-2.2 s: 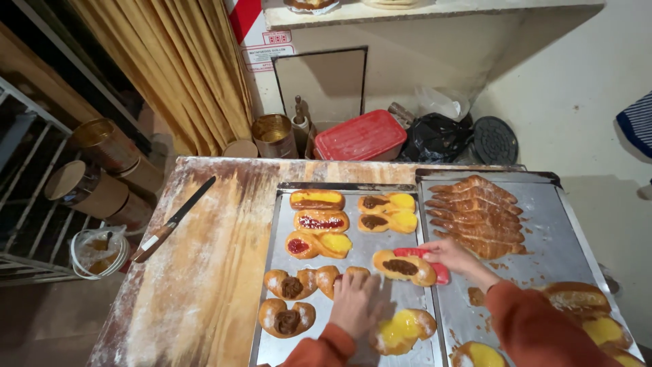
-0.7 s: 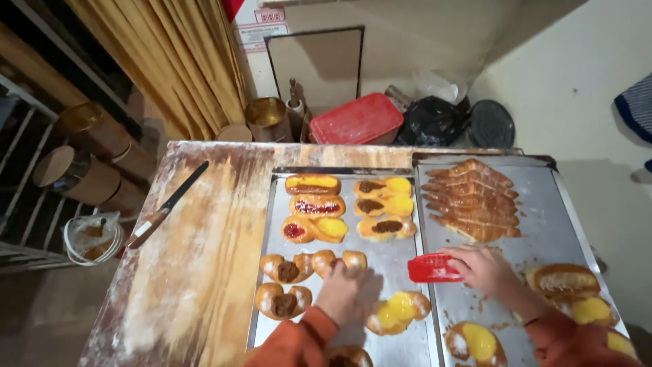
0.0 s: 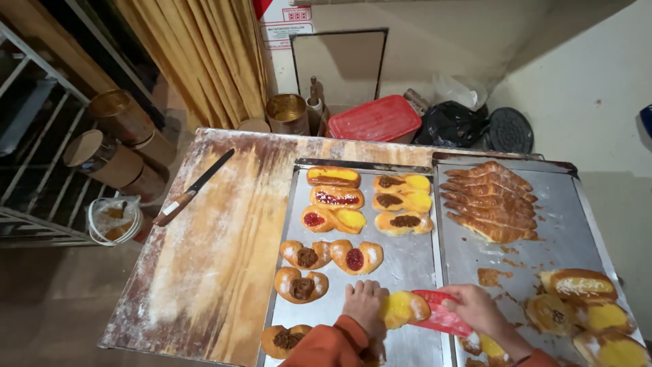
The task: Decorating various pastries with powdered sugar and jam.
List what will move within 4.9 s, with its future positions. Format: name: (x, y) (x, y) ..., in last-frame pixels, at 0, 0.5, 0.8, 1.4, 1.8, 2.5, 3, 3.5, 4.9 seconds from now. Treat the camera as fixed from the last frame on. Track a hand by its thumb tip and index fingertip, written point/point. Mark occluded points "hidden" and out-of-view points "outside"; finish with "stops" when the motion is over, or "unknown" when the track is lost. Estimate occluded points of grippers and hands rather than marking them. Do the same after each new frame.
red plastic dough scraper: (440, 312) (421, 303) (435, 349) (406, 340) (370, 332) (364, 335) (391, 342) (450, 270) (376, 248)
sugared yellow custard pastry: (401, 308) (365, 293) (373, 293) stops
sugared oblong caramel pastry: (373, 353) (373, 353) (373, 353) (373, 353) (349, 353) (352, 363) (363, 345) (430, 276) hidden
golden oblong caramel pastry: (286, 339) (286, 339) (286, 339) (286, 339) (286, 339) (255, 355) (270, 349) stops
left hand: (377, 322)/(381, 297) (326, 310)/(335, 281) outside/(300, 332) outside outside (306, 344)/(304, 332) outside/(320, 337) (376, 309)/(368, 275) (264, 269)/(265, 247)
right hand: (441, 303)/(435, 293) (429, 295)/(426, 283) (448, 339)/(442, 330) (409, 331)/(407, 319) (369, 326)/(360, 315) (373, 333)/(364, 321) (390, 333)/(383, 327) (455, 264)/(447, 255) (387, 236)/(383, 223)

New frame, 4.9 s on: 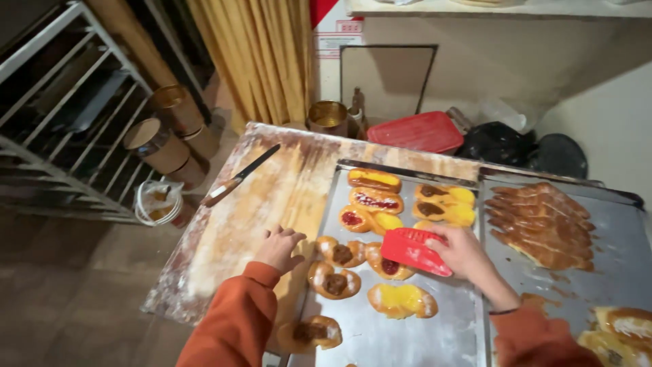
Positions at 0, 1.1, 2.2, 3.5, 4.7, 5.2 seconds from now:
red plastic dough scraper: (416, 251) (376, 343) (545, 327) (374, 251) (387, 257) outside
golden oblong caramel pastry: (311, 332) (311, 336) (463, 288) stops
curled caramel pastry: (341, 253) (341, 253) (341, 253) (341, 251) (341, 250) (463, 353)
left hand: (300, 259)/(303, 237) (289, 359)/(289, 318) (426, 295)/(428, 272) (317, 256)/(329, 233) (312, 255)/(323, 229) (434, 346)/(444, 327)
right hand: (428, 240)/(425, 227) (386, 334)/(385, 320) (565, 327)/(563, 313) (380, 236)/(382, 235) (398, 248)/(400, 239) outside/(538, 356)

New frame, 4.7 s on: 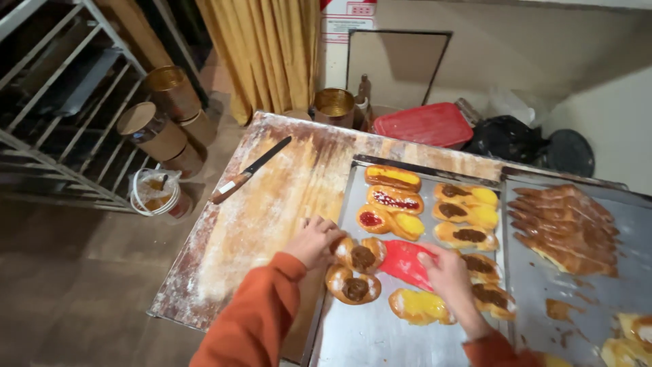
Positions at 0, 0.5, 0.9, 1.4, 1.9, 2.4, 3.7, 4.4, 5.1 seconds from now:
red plastic dough scraper: (410, 264) outside (550, 366) outside outside outside outside (449, 321) outside
curled caramel pastry: (361, 255) (488, 364) (497, 347) (484, 343) stops
sugared oblong red jam pastry: outside outside outside outside outside outside outside (427, 282) outside
left hand: (333, 261)/(345, 235) (464, 362)/(475, 342) (471, 339)/(472, 322) outside/(356, 360) outside outside outside/(353, 359) (331, 295)/(341, 266) (325, 335)/(317, 293)
right hand: (422, 255)/(424, 245) outside outside/(575, 353) outside outside outside outside/(415, 365) (466, 303)/(458, 286) (393, 366)/(388, 345)

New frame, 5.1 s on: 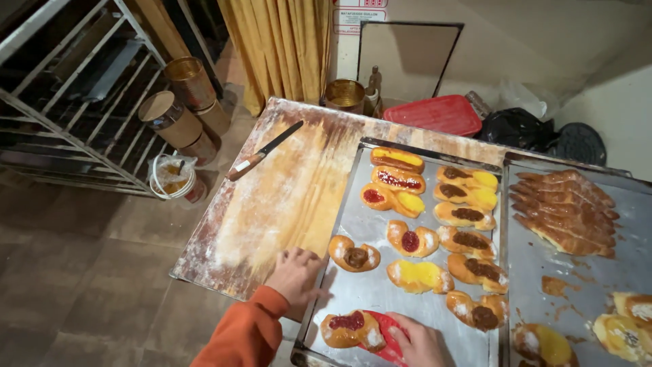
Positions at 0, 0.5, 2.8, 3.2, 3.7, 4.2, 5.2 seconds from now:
red plastic dough scraper: (388, 336) (405, 313) outside (482, 276) (474, 275) (428, 282) (456, 246)
sugared yellow custard pastry: (420, 276) (420, 276) (420, 276) (420, 278) (424, 280) (386, 279) (382, 264)
left hand: (329, 298)/(323, 261) (332, 317)/(326, 273) (413, 315)/(418, 279) (395, 293)/(393, 262) (400, 288)/(394, 262) (364, 282)/(362, 258) (395, 237)/(397, 223)
right hand: (391, 329)/(387, 311) (427, 321)/(425, 307) outside (506, 281)/(493, 259) (494, 270)/(479, 254) (440, 275)/(434, 263) (468, 249)/(468, 236)

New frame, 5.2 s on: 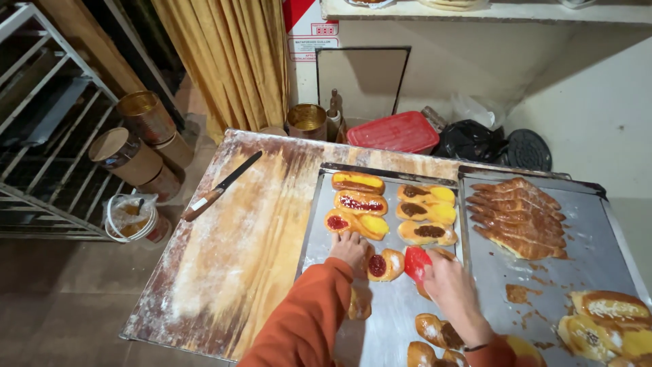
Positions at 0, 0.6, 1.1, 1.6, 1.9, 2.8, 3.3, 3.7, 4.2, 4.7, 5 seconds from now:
red plastic dough scraper: (418, 265) (424, 278) (401, 291) (381, 284) (392, 269) (369, 245) (394, 205) (380, 204) (387, 213) (402, 193) (402, 193)
heart-shaped red jam pastry: (380, 264) (380, 262) (374, 255) (335, 252) stops
left hand: (362, 260)/(362, 245) (361, 275)/(365, 244) (357, 272)/(359, 240) (316, 250)/(320, 235) (324, 243)/(323, 218) (331, 210)/(331, 212) (342, 234)/(338, 210) (341, 238)/(336, 210) (338, 241)/(337, 211) (334, 241)/(336, 211) (328, 235)/(328, 209)
right hand: (428, 267)/(428, 253) (438, 275)/(440, 262) (416, 295)/(421, 286) (395, 284)/(399, 272) (408, 273)/(414, 264) (383, 245)/(385, 240) (414, 207)/(407, 193) (404, 207)/(387, 195) (400, 209)/(392, 198) (415, 196)/(408, 181) (416, 193)/(414, 180)

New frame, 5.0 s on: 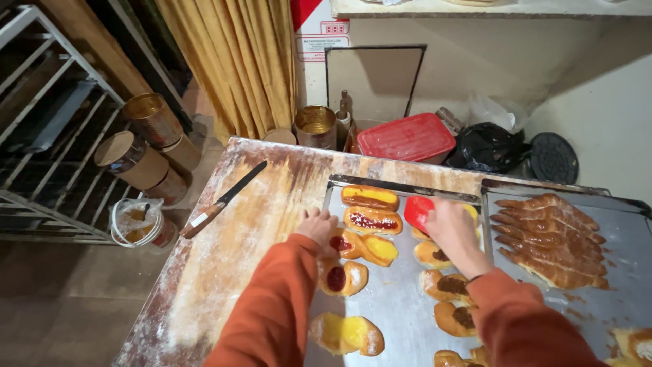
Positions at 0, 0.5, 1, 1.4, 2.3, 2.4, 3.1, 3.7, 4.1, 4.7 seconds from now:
red plastic dough scraper: (419, 213) (412, 225) (412, 217) (406, 199) (419, 241) (417, 252) (416, 253) (395, 289) (413, 351) (396, 353)
long jam bun with white sprinkles: (372, 221) (366, 223) (356, 218) stops
long glazed bun with custard stripe: (370, 198) (370, 198) (370, 198) (362, 192) (356, 193) stops
left hand: (337, 257)/(337, 227) (341, 216)/(338, 212) (330, 207)/(325, 201) (339, 192)/(337, 187) (321, 220)/(318, 221) (324, 225)/(321, 226) (320, 230)/(313, 228) (319, 257)/(316, 261) (320, 314)/(315, 314) (322, 342)/(318, 305)
right hand: (435, 215)/(433, 199) (424, 220)/(421, 210) (424, 215)/(425, 204) (418, 196)/(418, 185) (431, 230)/(429, 219) (431, 240)/(430, 230) (429, 247)/(431, 234) (411, 283)/(415, 272) (429, 344)/(428, 329) (410, 348)/(410, 335)

